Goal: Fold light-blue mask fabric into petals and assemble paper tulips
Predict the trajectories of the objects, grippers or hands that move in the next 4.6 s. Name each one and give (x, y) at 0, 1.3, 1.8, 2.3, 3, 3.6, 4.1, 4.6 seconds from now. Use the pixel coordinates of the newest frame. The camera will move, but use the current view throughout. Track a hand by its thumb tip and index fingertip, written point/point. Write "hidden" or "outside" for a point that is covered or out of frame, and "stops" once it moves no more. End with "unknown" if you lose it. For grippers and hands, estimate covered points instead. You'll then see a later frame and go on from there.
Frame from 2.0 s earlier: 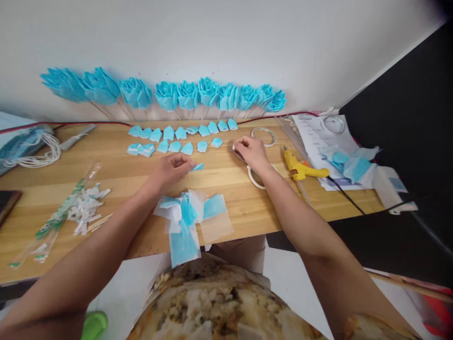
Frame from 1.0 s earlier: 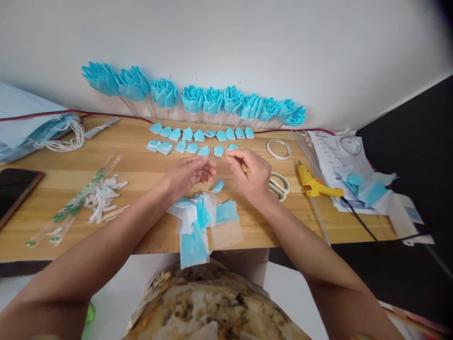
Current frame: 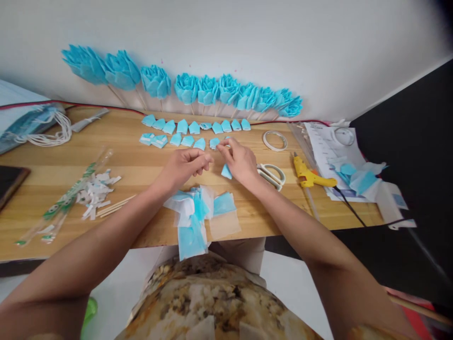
folded light-blue fabric petal: (226, 173) (207, 147) (205, 159) (206, 154) (205, 153) (205, 151) (205, 166) (206, 175)
small strip of white tape: hidden hidden hidden (214, 148) (218, 147) (221, 147) (219, 154) (218, 164)
left hand: (213, 157)/(211, 166) (198, 142)/(201, 147) (204, 152)/(202, 162) (202, 150)/(202, 159) (201, 147)/(201, 157) (204, 151)/(203, 155) (210, 150)/(201, 167) (216, 168)/(206, 185)
right hand: (216, 147)/(218, 148) (245, 124)/(214, 147) (223, 146)/(207, 152) (219, 149)/(214, 149) (225, 145)/(223, 140) (226, 141)/(219, 151) (222, 150)/(211, 142) (218, 163)/(204, 141)

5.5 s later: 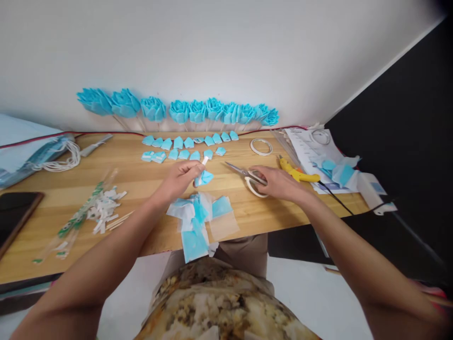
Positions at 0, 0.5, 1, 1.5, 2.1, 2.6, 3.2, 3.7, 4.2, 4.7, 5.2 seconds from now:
folded light-blue fabric petal: (205, 178) (205, 178) (205, 178) (205, 178) (205, 178) (205, 178) (205, 178) (205, 178) (205, 158) (206, 161) (206, 162)
white-handled scissors: (249, 178) (247, 175) (239, 176) (225, 179) (225, 181) (229, 179) (244, 165) (250, 169) stops
small strip of white tape: (205, 161) (205, 162) (203, 162) (202, 165) (203, 166) (202, 167) (206, 166) (207, 164) (215, 159) (210, 162) hidden
left hand: (205, 165)/(197, 183) (205, 168)/(195, 184) (203, 167)/(191, 181) (206, 168)/(196, 182) (209, 169)/(203, 183) (203, 170)/(189, 180) (210, 168)/(193, 183) (211, 167)/(197, 183) (204, 162)/(205, 163) stops
right hand: (255, 185)/(249, 172) (252, 178)/(234, 168) (240, 187)/(218, 179) (217, 198)/(211, 184) (219, 195)/(208, 183) (222, 189)/(217, 170) (239, 167)/(234, 167) (211, 161)/(212, 165) (217, 159)/(216, 161) (213, 164)/(212, 166) (212, 163)/(211, 167)

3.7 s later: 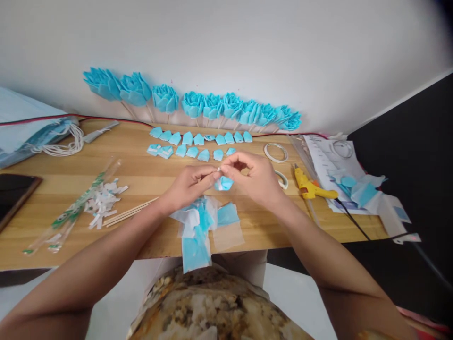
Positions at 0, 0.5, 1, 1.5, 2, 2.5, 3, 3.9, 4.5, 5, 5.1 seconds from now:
folded light-blue fabric petal: (224, 183) (217, 162) (217, 165) (218, 166) (213, 165) (213, 165) (218, 165) (219, 173) (218, 163) (216, 168) (217, 170)
small strip of white tape: (219, 169) (227, 163) (222, 166) hidden hidden hidden hidden hidden (221, 162) (218, 166) (218, 166)
left hand: (223, 174)/(205, 188) (215, 165)/(216, 166) (215, 166)/(216, 168) (221, 172)/(216, 170) (219, 169)/(209, 167) (219, 167)/(209, 167) (221, 169)/(215, 163) (221, 177)/(213, 179) (214, 167)/(210, 168) (214, 170)/(208, 170) (217, 171)/(210, 170)
right hand: (224, 166)/(224, 171) (230, 164)/(228, 166) (224, 168)/(223, 171) (223, 167)/(222, 171) (220, 168)/(216, 172) (220, 171)/(218, 151) stops

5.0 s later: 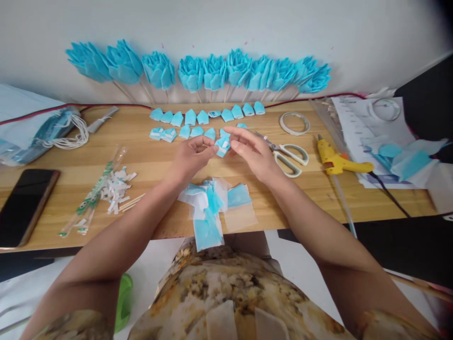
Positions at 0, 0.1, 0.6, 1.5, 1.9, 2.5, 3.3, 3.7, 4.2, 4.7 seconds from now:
folded light-blue fabric petal: (222, 146) (224, 148) (224, 148) (220, 138) (225, 139) (221, 144) (225, 145) (220, 139) (225, 138) (225, 137)
small strip of white tape: (225, 144) (225, 144) (224, 141) (222, 136) (228, 137) (224, 140) (224, 138) (224, 137) (228, 137) hidden
left hand: (221, 148)/(214, 150) (224, 149)/(216, 150) (226, 155)/(218, 158) (224, 147)/(212, 152) (218, 140)/(214, 145) (217, 146)/(211, 148) (224, 151)/(217, 145) (222, 148)/(212, 150) (214, 141)/(209, 145) (219, 149)/(219, 149)
right hand: (228, 145)/(221, 131) (227, 145)/(222, 130) (227, 144)/(224, 130) (225, 143)/(226, 149) (228, 146)/(235, 152) (229, 143)/(226, 147) (228, 142)/(227, 130) (229, 140)/(227, 141) (228, 145)/(232, 151) (225, 148)/(229, 154)

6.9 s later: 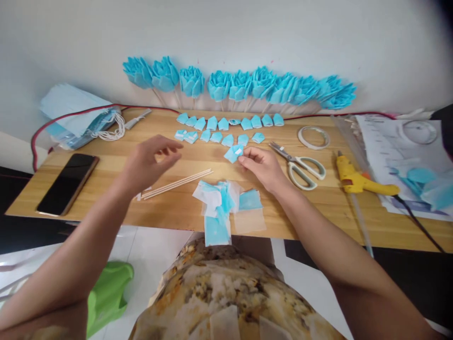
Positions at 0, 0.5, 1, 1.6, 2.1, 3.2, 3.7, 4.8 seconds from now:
folded light-blue fabric petal: (234, 153) (233, 159) (234, 161) (245, 147) (247, 144) (248, 143) (248, 143) (243, 145)
left hand: (179, 154)/(180, 150) (234, 150)/(230, 156) (232, 156)/(230, 160) (236, 152)/(236, 157) (240, 150)/(241, 152) (240, 149)/(243, 152) (242, 146)/(241, 152) (233, 149)/(226, 154)
right hand: (238, 159)/(244, 164) (236, 162)/(236, 168) (240, 159)/(239, 164) (248, 151)/(249, 157) (251, 150)/(249, 156) (251, 151)/(249, 157) (250, 150)/(249, 157) (251, 148)/(246, 154)

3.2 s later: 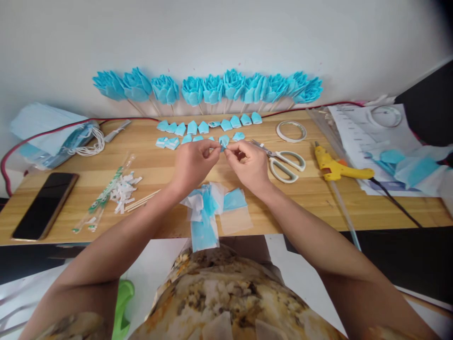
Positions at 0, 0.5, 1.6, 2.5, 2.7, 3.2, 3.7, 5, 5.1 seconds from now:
folded light-blue fabric petal: (224, 144) (223, 144) (218, 146) (216, 151) (214, 151) (217, 152) (219, 156) (216, 152) (216, 152)
left hand: (216, 150)/(220, 153) (218, 147)/(217, 154) (210, 151)/(203, 157) (207, 153)/(201, 159) (206, 153)/(198, 160) (212, 154)/(201, 165) (215, 159)/(205, 168) (210, 154)/(202, 159) (211, 154)/(203, 160)
right hand: (227, 151)/(226, 158) (226, 151)/(226, 157) (226, 148)/(223, 155) (224, 149)/(221, 154) (221, 152)/(221, 157) (220, 152)/(224, 158) (219, 157)/(220, 159) (221, 151)/(221, 157) (221, 152)/(222, 158)

